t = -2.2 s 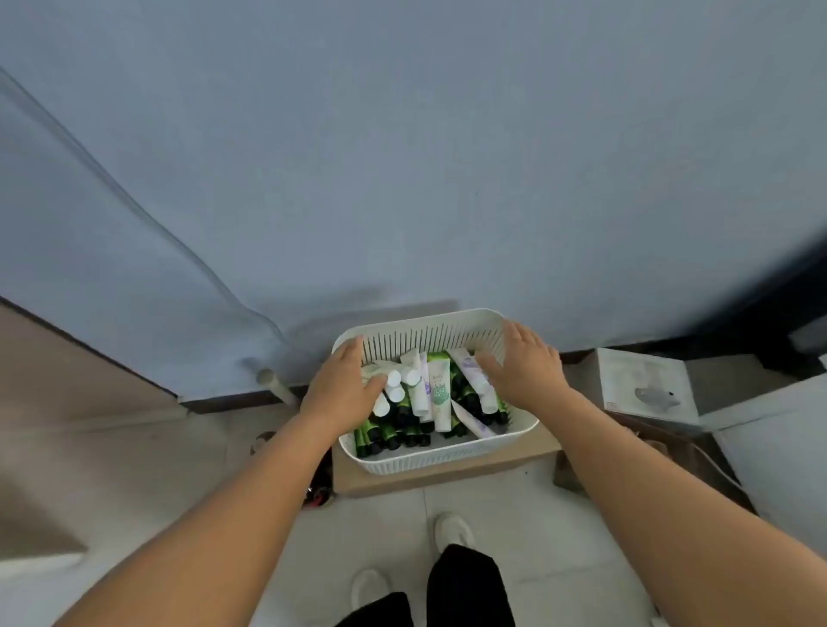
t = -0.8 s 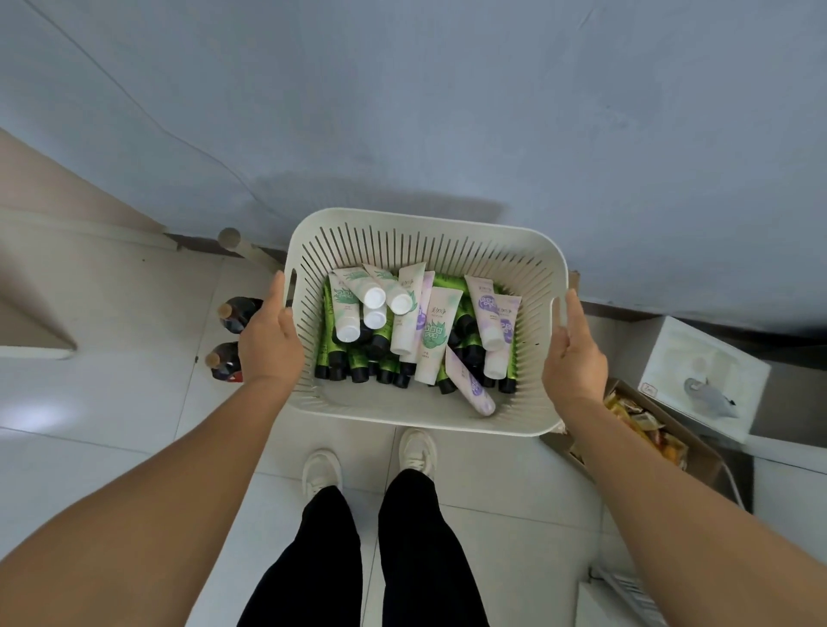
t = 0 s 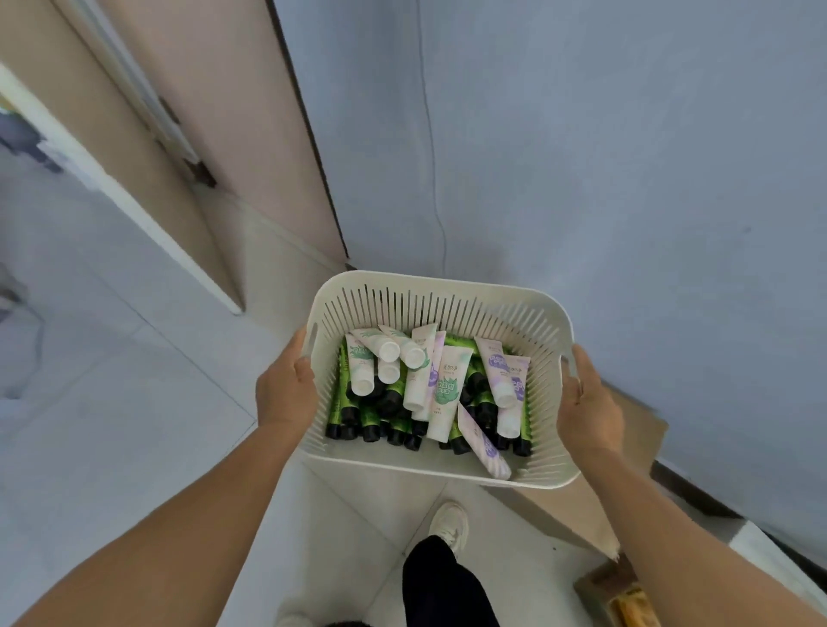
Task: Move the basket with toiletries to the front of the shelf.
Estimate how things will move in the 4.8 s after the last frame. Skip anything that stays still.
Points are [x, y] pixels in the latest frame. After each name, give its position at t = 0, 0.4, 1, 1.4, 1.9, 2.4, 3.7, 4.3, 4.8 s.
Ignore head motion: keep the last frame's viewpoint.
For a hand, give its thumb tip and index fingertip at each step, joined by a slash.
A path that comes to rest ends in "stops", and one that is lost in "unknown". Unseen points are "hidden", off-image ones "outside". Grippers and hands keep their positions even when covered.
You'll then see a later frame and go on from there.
white slotted plastic basket: [437, 381] [214, 461] outside outside outside outside outside outside outside
left hand: [296, 354]/[298, 324] [6, 491]/[11, 445] outside outside outside outside outside outside outside
right hand: [574, 376]/[577, 344] [368, 402]/[369, 357] outside outside outside outside outside outside outside

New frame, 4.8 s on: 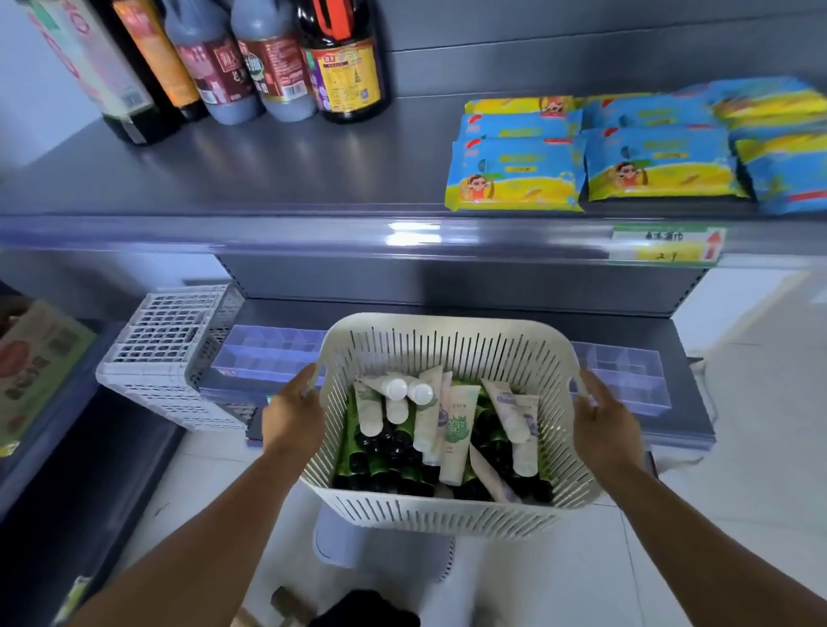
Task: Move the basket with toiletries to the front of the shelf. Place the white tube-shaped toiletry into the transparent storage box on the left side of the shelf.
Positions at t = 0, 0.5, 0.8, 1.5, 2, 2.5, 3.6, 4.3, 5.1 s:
white slotted plastic basket: [447, 424] [420, 463] [391, 501] [375, 501] [376, 497] [378, 501] [377, 499] [384, 502] [384, 502]
white tube with green label: [384, 385] [384, 385] [384, 385] [384, 385] [384, 385] [384, 385] [384, 385] [376, 409] [356, 476]
white tube with green label: [412, 388] [412, 388] [412, 388] [412, 388] [412, 388] [412, 388] [412, 388] [360, 468] [368, 477]
left hand: [306, 391]/[311, 361] [301, 397]/[313, 375] [278, 440]/[292, 415] [284, 472]/[293, 459] [289, 473]/[295, 459] [288, 476]/[300, 465] [295, 471]/[296, 450] [346, 463]/[347, 467] [350, 503]/[353, 446]
right hand: [584, 393]/[579, 367] [536, 474]/[543, 448] [499, 517]/[511, 491] [451, 513]/[458, 491] [451, 511]/[456, 489] [448, 527]/[461, 497] [434, 506]/[455, 479] [352, 470]/[358, 458] [352, 496]/[371, 444]

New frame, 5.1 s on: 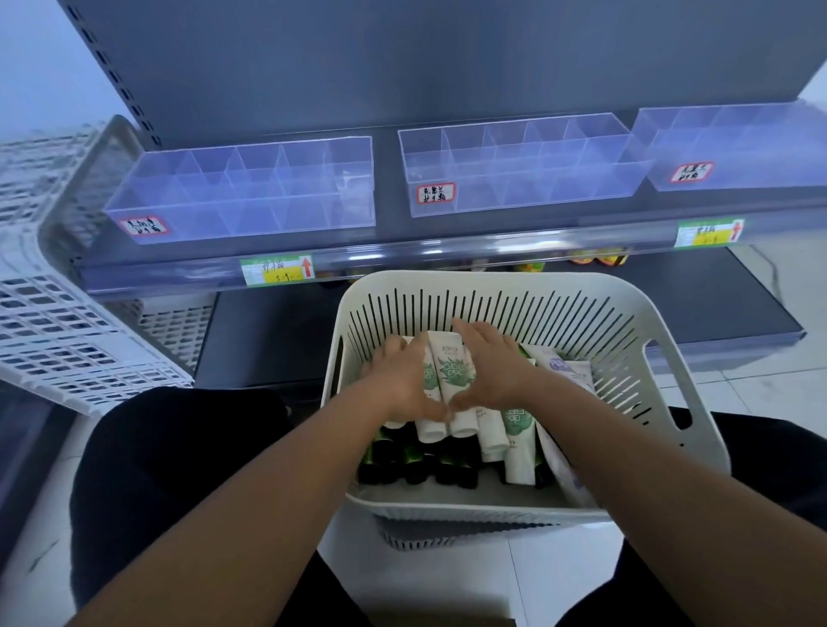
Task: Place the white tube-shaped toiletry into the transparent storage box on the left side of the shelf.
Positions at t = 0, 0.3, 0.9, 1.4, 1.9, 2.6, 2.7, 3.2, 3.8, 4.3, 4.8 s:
white tube with green label: [425, 388] [425, 388] [411, 394] [405, 293] [283, 76] [293, 138] [293, 139] [284, 118] stops
white tube with green label: [454, 379] [455, 381] [445, 358] [455, 279] [333, 64] [338, 126] [339, 125] [336, 101] stops
white tube with green label: [393, 419] [393, 419] [393, 419] [393, 419] [393, 419] [393, 419] [393, 419] [393, 419] [393, 419] [409, 381] [423, 347]
white tube with green label: [491, 427] [491, 427] [491, 427] [491, 427] [491, 427] [491, 427] [491, 427] [491, 427] [491, 427] [480, 406] [482, 405]
left hand: [453, 415]/[424, 326] [450, 414]/[419, 328] [427, 355]/[428, 338] [401, 246]/[409, 231] [255, 11]/outside [277, 97]/[276, 85] [277, 96]/[271, 78] [339, 144]/[295, 71] [421, 360]/[406, 305] [435, 365]/[417, 368] [437, 368]/[414, 338]
right hand: [448, 406]/[454, 318] [447, 413]/[451, 319] [439, 364]/[436, 292] [463, 221]/[463, 231] outside/[335, 10] [338, 76]/[340, 90] [338, 78]/[344, 92] [352, 149]/[381, 90] [465, 349]/[477, 297] [454, 375]/[460, 329] [470, 362]/[470, 345]

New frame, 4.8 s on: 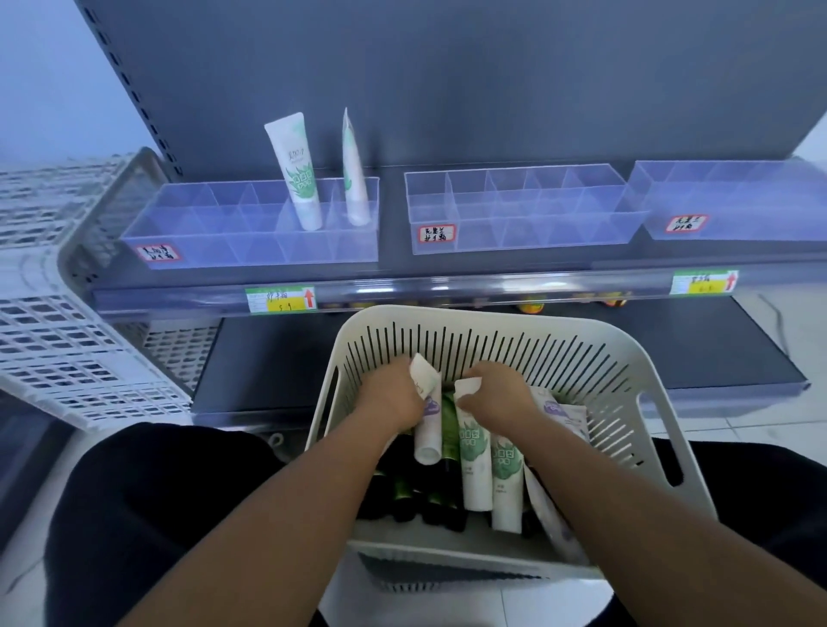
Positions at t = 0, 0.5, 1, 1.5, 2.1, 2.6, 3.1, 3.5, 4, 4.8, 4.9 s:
white tube with green label: [419, 381] [399, 344] [284, 143] [291, 181] [284, 201] stops
white tube with green label: [474, 443] [456, 360] [342, 159] [348, 189] [353, 196] stops
white tube with purple label: [429, 424] [429, 424] [429, 424] [429, 424] [429, 424] [429, 424] [429, 424] [427, 420] [419, 448] [334, 335] [313, 315]
white tube with purple label: [472, 423] [472, 423] [472, 423] [472, 423] [472, 423] [472, 423] [472, 423] [469, 449] [475, 453] [404, 326] [370, 308]
left hand: [431, 403]/[411, 371] [403, 306]/[401, 285] [279, 109]/[273, 84] [286, 151]/[285, 131] [303, 164]/[269, 104] [393, 303]/[370, 238] [442, 412]/[434, 367] [443, 436]/[433, 364] [446, 435]/[430, 387] [329, 278]/[335, 281] [296, 258]/[302, 260]
right hand: [464, 399]/[465, 381] [463, 299]/[450, 297] [359, 86]/[343, 87] [352, 133]/[341, 138] [345, 156]/[363, 114] [437, 305]/[459, 254] [476, 406]/[488, 357] [458, 427]/[454, 370] [465, 427]/[469, 387] [404, 259]/[401, 274] [363, 231]/[364, 250]

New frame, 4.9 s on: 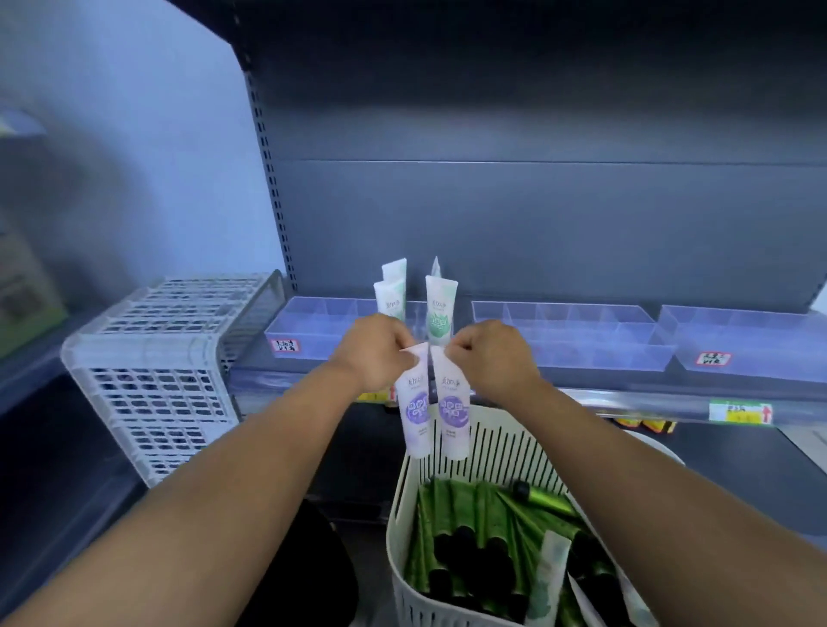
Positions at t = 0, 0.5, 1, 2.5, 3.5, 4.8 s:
white tube with purple label: [415, 401] [322, 290] [330, 273] [330, 281] stops
white tube with purple label: [452, 402] [356, 287] [358, 271] [362, 277] stops
white tube with green label: [548, 578] [548, 578] [548, 578] [548, 578] [546, 596] [405, 362]
white tube with purple label: hidden hidden hidden hidden [601, 553] [438, 363]
left hand: [409, 357]/[414, 360] [307, 242]/[314, 244] [319, 238]/[327, 241] [443, 379]/[425, 327] [554, 575]/[562, 535] [402, 328]/[395, 341]
right hand: [458, 343]/[456, 357] [375, 229]/[369, 244] [373, 229]/[368, 241] [459, 378]/[472, 338] [572, 522]/[578, 494] [448, 318]/[452, 345]

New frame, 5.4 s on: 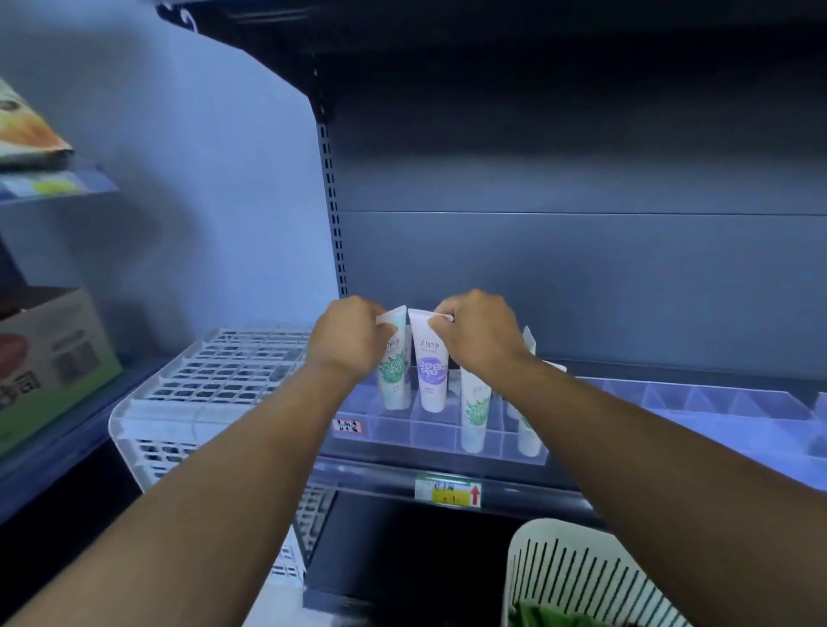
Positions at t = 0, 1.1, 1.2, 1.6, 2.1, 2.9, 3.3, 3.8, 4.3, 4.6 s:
white tube with green label: [394, 359] [397, 407] stops
white tube with purple label: [430, 361] [435, 392] stops
white tube with purple label: outside outside outside outside outside outside outside [612, 620] [405, 462] [311, 381]
white tube with purple label: outside outside outside outside outside outside outside outside [461, 479] [348, 360]
left hand: [385, 322]/[381, 328] [424, 364]/[411, 325] [446, 377]/[426, 325] [557, 486]/[531, 407] outside/[679, 558] outside outside [568, 525]/[572, 523] [389, 388]/[401, 388] [307, 319]/[316, 321]
right hand: [440, 313]/[436, 322] [435, 360]/[446, 332] [448, 374]/[462, 324] [587, 489]/[597, 424] outside/[749, 575] outside outside [666, 542]/[656, 555] [471, 380]/[470, 395] [391, 293]/[392, 302]

